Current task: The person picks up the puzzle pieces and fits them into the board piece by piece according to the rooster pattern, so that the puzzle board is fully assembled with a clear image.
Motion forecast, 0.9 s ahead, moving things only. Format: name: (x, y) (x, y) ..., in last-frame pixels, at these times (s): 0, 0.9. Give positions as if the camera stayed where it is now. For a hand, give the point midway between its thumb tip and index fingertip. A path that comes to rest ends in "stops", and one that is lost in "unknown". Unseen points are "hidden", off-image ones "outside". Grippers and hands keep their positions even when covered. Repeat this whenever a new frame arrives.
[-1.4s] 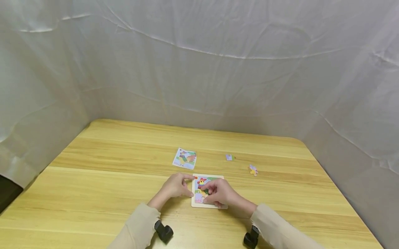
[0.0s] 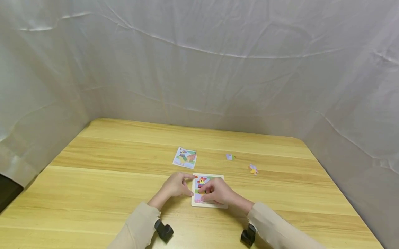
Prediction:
right hand: (201, 196) (214, 182)

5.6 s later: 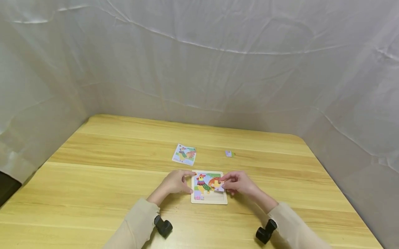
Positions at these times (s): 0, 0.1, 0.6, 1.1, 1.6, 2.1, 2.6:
yellow and lilac puzzle piece: (219, 186) (216, 189) (209, 193) stops
right hand: (223, 184) (221, 186) (214, 192) (211, 191) (207, 194) stops

